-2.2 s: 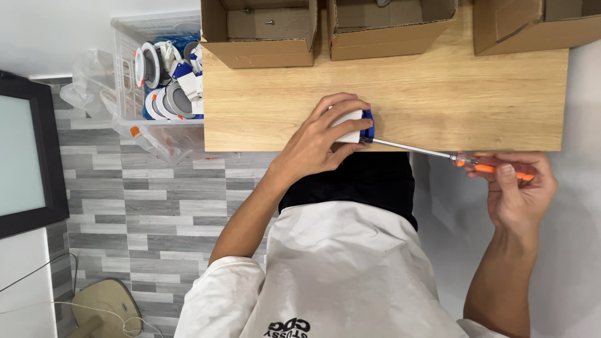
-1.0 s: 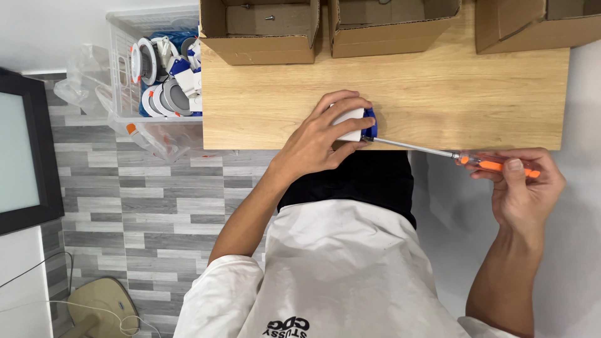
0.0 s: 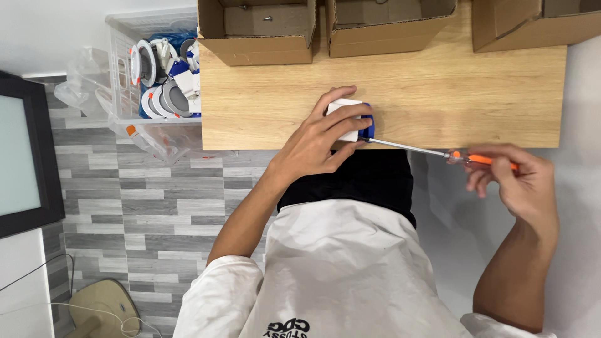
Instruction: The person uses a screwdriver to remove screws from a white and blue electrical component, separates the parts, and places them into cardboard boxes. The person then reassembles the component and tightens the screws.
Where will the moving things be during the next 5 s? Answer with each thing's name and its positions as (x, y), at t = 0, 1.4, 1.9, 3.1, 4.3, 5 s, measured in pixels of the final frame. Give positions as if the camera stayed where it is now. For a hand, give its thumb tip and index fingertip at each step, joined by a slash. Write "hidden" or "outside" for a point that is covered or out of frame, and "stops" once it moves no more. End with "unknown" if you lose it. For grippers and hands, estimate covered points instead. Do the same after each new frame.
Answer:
orange-handled screwdriver: (448, 155) (452, 152) (450, 153) (451, 157) (451, 158) (475, 156)
left hand: (359, 139)/(368, 124) (362, 141)/(369, 125) (362, 141)/(368, 125) (362, 141)/(369, 126) (359, 138)/(366, 130) (336, 87)/(332, 85)
right hand: (486, 162)/(476, 145) (487, 154)/(482, 152) (495, 151)/(478, 152) (490, 154)/(482, 159) (482, 177)/(494, 181) (507, 177)/(524, 171)

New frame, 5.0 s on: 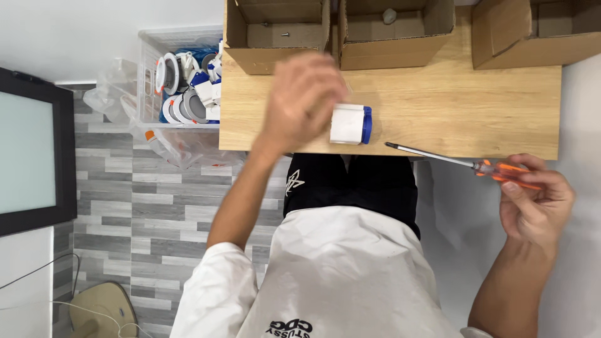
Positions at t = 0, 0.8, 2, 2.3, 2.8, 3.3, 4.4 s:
orange-handled screwdriver: (474, 165) (467, 153) (448, 160) stops
left hand: (343, 92)/(339, 90) (369, 140)/(366, 99) (368, 143)/(370, 123) stops
right hand: (505, 186)/(521, 180) (515, 166)/(513, 160) (492, 168)/(490, 163) (489, 160)/(477, 174) (472, 175)/(485, 167) (475, 172)/(484, 163) (483, 158)/(474, 164)

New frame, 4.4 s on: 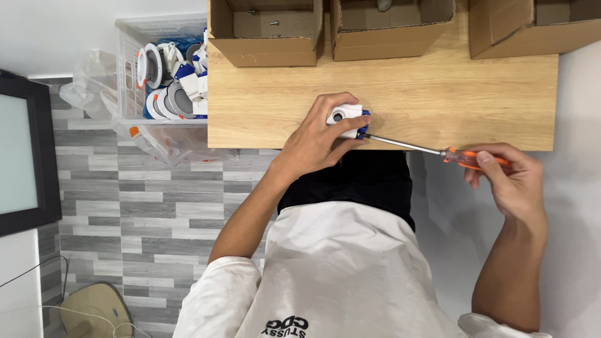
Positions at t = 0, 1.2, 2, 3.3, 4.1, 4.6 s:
orange-handled screwdriver: (442, 153) (443, 154) (445, 154) (451, 160) (464, 131) (431, 111)
small metal screw: hidden hidden (362, 134) (362, 135) (301, 67) (259, 20)
left hand: (361, 139)/(367, 119) (363, 138)/(368, 118) (363, 138)/(369, 118) (364, 139)/(369, 118) (287, 2)/(289, 10) (359, 113)/(358, 96)
right hand: (481, 151)/(471, 157) (488, 150)/(469, 155) (478, 162)/(476, 157) (478, 182)/(488, 177) (485, 155)/(500, 153) (453, 127)/(459, 123)

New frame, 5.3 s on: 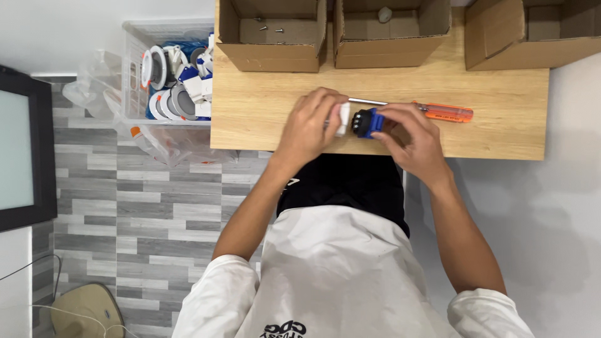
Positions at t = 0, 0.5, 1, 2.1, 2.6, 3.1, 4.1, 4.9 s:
orange-handled screwdriver: (411, 107) (411, 107) (411, 107) (421, 125) (414, 182) (393, 191) (393, 199) (391, 189)
white plastic socket housing: (336, 118) (321, 109) stops
blue and black socket with flip lid: (368, 123) (389, 115) (391, 123) (381, 138) (371, 117) (367, 121) (373, 121) (373, 120)
left hand: (339, 108)/(347, 102) (382, 124)/(390, 100) (396, 144)/(401, 105) (365, 126)/(379, 120) (356, 100)/(374, 96) (357, 101)/(370, 100) (364, 101)/(375, 102) (364, 101)/(374, 102)
right hand: (373, 132)/(377, 111) (401, 121)/(402, 100) (403, 127)/(406, 105) (424, 128)/(427, 121) (407, 199)/(423, 168) (396, 208)/(393, 180) (401, 210)/(392, 181) (389, 204)/(392, 177)

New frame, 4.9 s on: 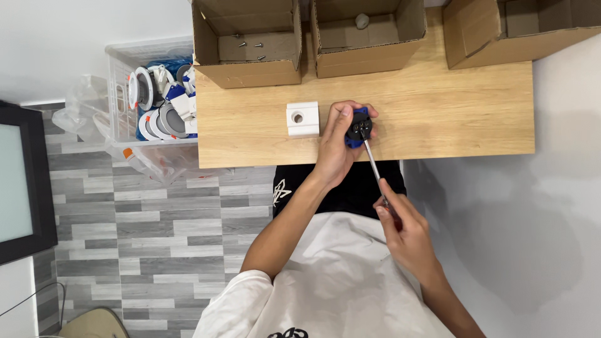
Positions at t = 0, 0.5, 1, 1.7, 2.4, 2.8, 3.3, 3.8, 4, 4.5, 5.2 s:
orange-handled screwdriver: (383, 194) (379, 209) (383, 216) (377, 233) (370, 245) (393, 215) (429, 148) (399, 118) (397, 116) (393, 106) (391, 99)
blue and black socket with flip lid: (358, 127) (360, 132) (358, 139) (356, 176) (350, 182) (314, 158) (280, 145) (319, 165) (347, 170) (373, 127) (369, 116)
left hand: (347, 109)/(358, 109) (349, 110)/(359, 112) (342, 118)/(358, 118) (337, 158)/(353, 152) (330, 162)/(347, 158) (290, 145)/(310, 134) (269, 155)/(273, 114) (319, 196)/(311, 148) (332, 184)/(343, 150) (350, 122)/(370, 112) (347, 108)/(365, 94)
right hand: (382, 209)/(382, 182) (387, 215)/(377, 188) (388, 234)/(384, 206) (377, 258)/(376, 233) (374, 266)/(370, 235) (406, 238)/(399, 213) (430, 154)/(427, 136) (402, 126)/(398, 114) (400, 123)/(397, 111) (403, 104)/(394, 93) (391, 103)/(388, 89)

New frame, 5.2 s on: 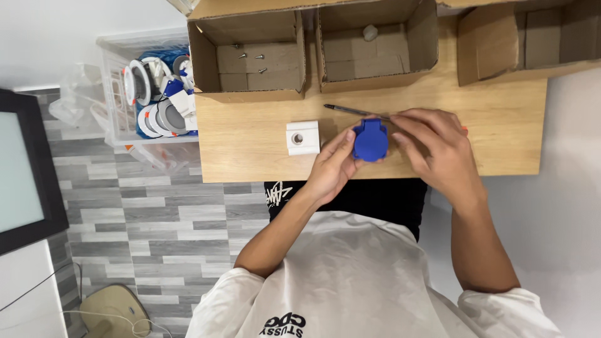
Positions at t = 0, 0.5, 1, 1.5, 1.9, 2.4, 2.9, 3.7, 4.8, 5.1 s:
left hand: (349, 133)/(368, 117) (349, 130)/(366, 115) (347, 130)/(370, 117) (348, 130)/(369, 117) (347, 131)/(367, 120) (346, 131)/(367, 121) (345, 132)/(366, 121) (354, 137)/(364, 116) (380, 149)/(366, 111) (372, 145)/(365, 119)
right hand: (394, 134)/(392, 120) (359, 157)/(362, 122) (364, 161)/(372, 124) (372, 141)/(382, 109) (390, 111)/(389, 99) (389, 114)/(388, 104) (385, 121)/(384, 110) (364, 163)/(379, 123) (393, 133)/(392, 120) (389, 141)/(388, 117)

